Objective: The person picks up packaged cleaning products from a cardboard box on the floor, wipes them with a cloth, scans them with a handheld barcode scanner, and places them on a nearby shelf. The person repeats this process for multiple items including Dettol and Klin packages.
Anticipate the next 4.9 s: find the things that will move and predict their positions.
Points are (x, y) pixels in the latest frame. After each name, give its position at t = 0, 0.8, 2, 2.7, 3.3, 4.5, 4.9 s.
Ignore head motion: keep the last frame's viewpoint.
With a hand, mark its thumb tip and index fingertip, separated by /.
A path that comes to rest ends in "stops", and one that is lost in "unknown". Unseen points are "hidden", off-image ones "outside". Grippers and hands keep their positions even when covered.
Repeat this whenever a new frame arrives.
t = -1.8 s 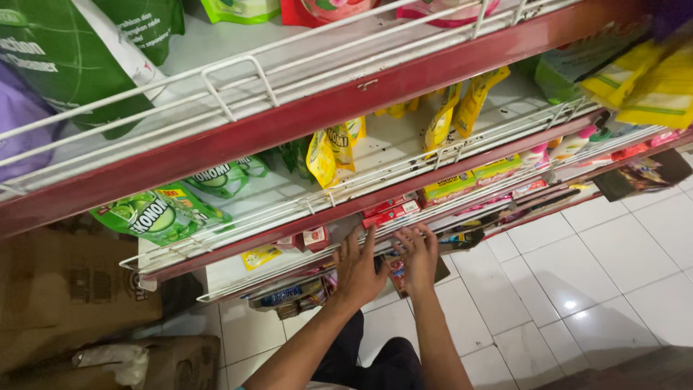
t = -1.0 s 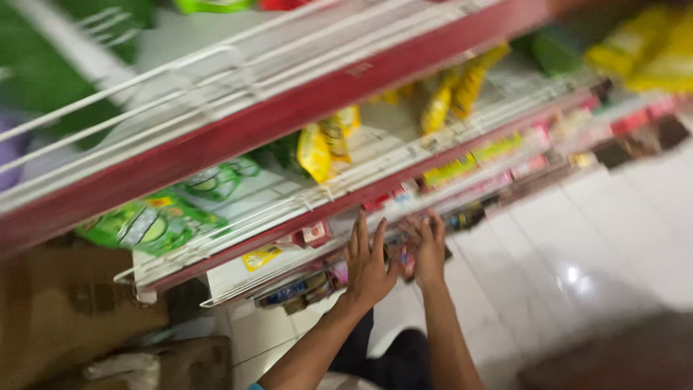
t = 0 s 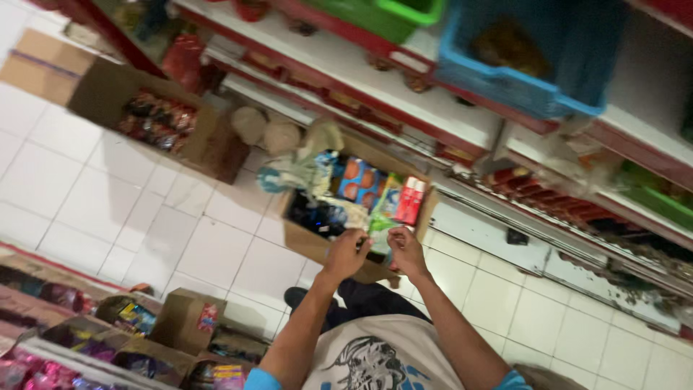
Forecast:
red and white HIT box: (406, 199) (402, 197) (277, 168) (322, 151) (301, 162) (283, 187) (209, 237)
checkered cloth: (306, 171) (306, 171) (312, 175) (320, 168) (316, 217) (300, 148) (300, 148)
left hand: (372, 241)/(366, 238) (399, 216)/(391, 210) (267, 187)/(271, 189) (306, 191)/(298, 181) (282, 185)/(295, 184) (253, 199)/(260, 190) (205, 263)/(187, 262)
right hand: (390, 239)/(392, 235) (408, 232)/(412, 223) (305, 190)/(307, 185) (303, 190)/(297, 173) (319, 196)/(324, 184) (308, 177)/(310, 167) (239, 218)/(231, 204)

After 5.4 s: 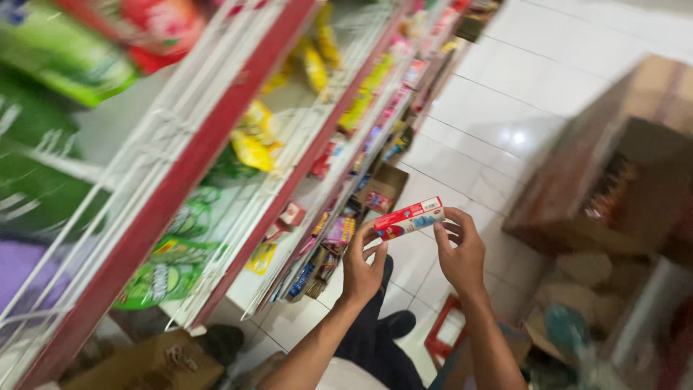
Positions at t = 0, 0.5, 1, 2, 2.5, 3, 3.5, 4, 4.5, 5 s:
red and white HIT box: (409, 218) (333, 168) (322, 152) (328, 145) (327, 148) (330, 146) (345, 148) hidden hidden hidden
left hand: (385, 244)/(376, 222) (329, 201)/(322, 190) (320, 182)/(315, 171) (341, 189)/(318, 162) (343, 190)/(326, 165) (340, 190)/(324, 163) (455, 255)/(460, 237) outside outside outside
right hand: (437, 227)/(447, 212) (369, 169)/(370, 157) (341, 160)/(340, 152) (345, 159)/(349, 153) (347, 157)/(352, 152) (349, 152)/(349, 149) (462, 245)/(455, 241) outside outside outside

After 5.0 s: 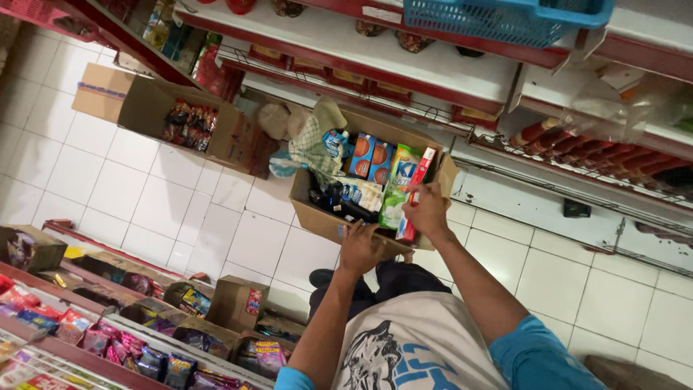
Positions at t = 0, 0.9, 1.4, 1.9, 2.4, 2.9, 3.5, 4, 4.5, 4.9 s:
red and white HIT box: (421, 171) (406, 169) (343, 201) (309, 212) (316, 186) (355, 186) (367, 184) (368, 199) (346, 158) (356, 185)
red and white HIT box: (408, 220) (364, 204) (335, 209) (292, 219) (295, 195) (349, 199) (337, 195) (338, 193) (325, 169) (330, 175)
checkered cloth: (313, 144) (313, 144) (313, 144) (313, 144) (334, 156) (368, 188) (389, 182) (377, 189) (350, 174) (369, 180)
left hand: (385, 242)/(378, 223) (361, 213)/(352, 200) (356, 208)/(354, 203) (310, 216)/(309, 208) (311, 189)/(308, 184) (365, 206)/(365, 194) (363, 206)/(349, 186) (356, 207)/(358, 194) (310, 187)/(346, 170) (351, 185)/(348, 180)
right hand: (406, 205)/(412, 192) (404, 181)/(407, 178) (361, 222)/(357, 203) (322, 187)/(319, 179) (350, 157)/(354, 154) (357, 172)/(357, 139) (379, 181)/(383, 160) (381, 201)/(376, 188) (352, 218)/(341, 195) (371, 193)/(369, 172)

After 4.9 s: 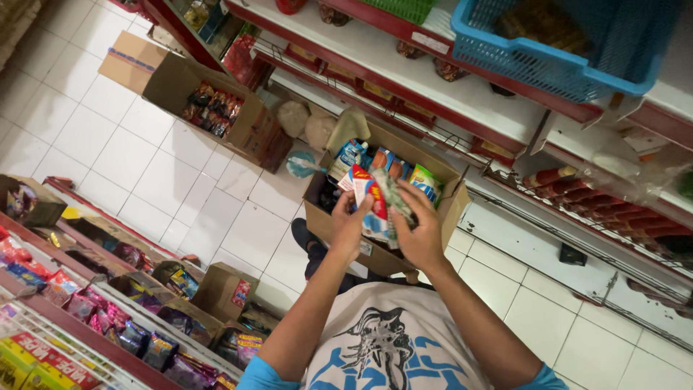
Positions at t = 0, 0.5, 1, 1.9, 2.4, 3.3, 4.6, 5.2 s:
red and white HIT box: (370, 199) (345, 212) (378, 219) (329, 226) (330, 223) (348, 228) (355, 220) (319, 221)
red and white HIT box: (350, 186) (324, 198) (396, 222) (344, 221) (344, 220) (361, 231) (369, 221) (329, 220)
checkered cloth: (393, 200) (382, 221) (451, 206) (449, 214) stops
black handheld barcode scanner: (348, 202) (348, 202) (348, 202) (362, 223) (369, 202) (384, 216) (385, 205) hidden
left hand: (368, 200)/(366, 194) (328, 201)/(333, 200) (363, 203)/(375, 200) (314, 216)/(338, 213) (315, 212)/(338, 209) (335, 211)/(354, 218) (347, 209)/(353, 207) (313, 231)/(309, 214)
right hand: (391, 212)/(392, 192) (391, 227)/(388, 217) (430, 216)/(439, 201) (366, 234)/(375, 225) (381, 239)/(380, 217) (395, 240)/(389, 223) (386, 219)/(392, 209) (322, 221)/(323, 187)

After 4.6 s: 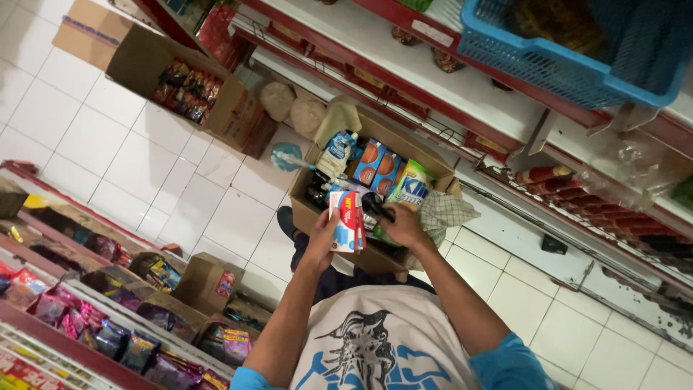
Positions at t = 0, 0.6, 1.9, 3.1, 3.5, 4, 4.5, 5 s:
red and white HIT box: (343, 221) (307, 225) (114, 380) (123, 385) outside outside stops
red and white HIT box: (358, 222) (317, 225) (115, 377) (125, 376) outside (105, 389) (123, 380) outside
left hand: (335, 210)/(341, 207) (299, 237)/(294, 217) outside outside outside outside outside outside
right hand: (376, 218)/(382, 208) (308, 229)/(309, 190) (79, 382)/(76, 373) (81, 359)/(95, 365) outside (89, 384)/(81, 381) (78, 369)/(107, 385) (70, 377)/(90, 376)

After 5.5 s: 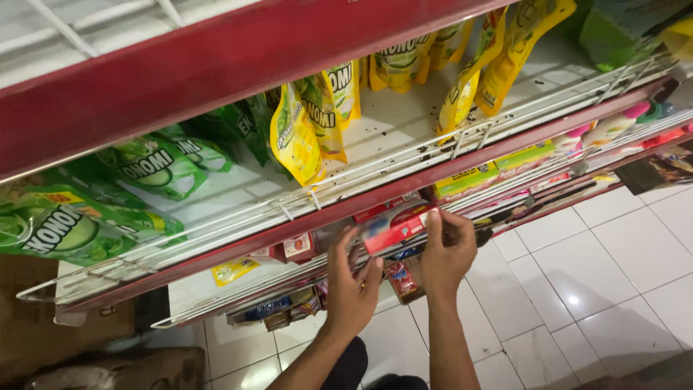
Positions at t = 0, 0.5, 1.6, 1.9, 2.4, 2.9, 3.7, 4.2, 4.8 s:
red and white HIT box: (397, 229) (395, 223) (388, 214) (388, 214) hidden hidden hidden hidden hidden
left hand: (378, 258)/(356, 229) (383, 266)/(371, 234) (516, 362)/(508, 364) outside outside outside outside outside outside
right hand: (434, 214)/(437, 214) (436, 204)/(440, 207) (560, 374)/(531, 365) outside outside outside outside outside outside

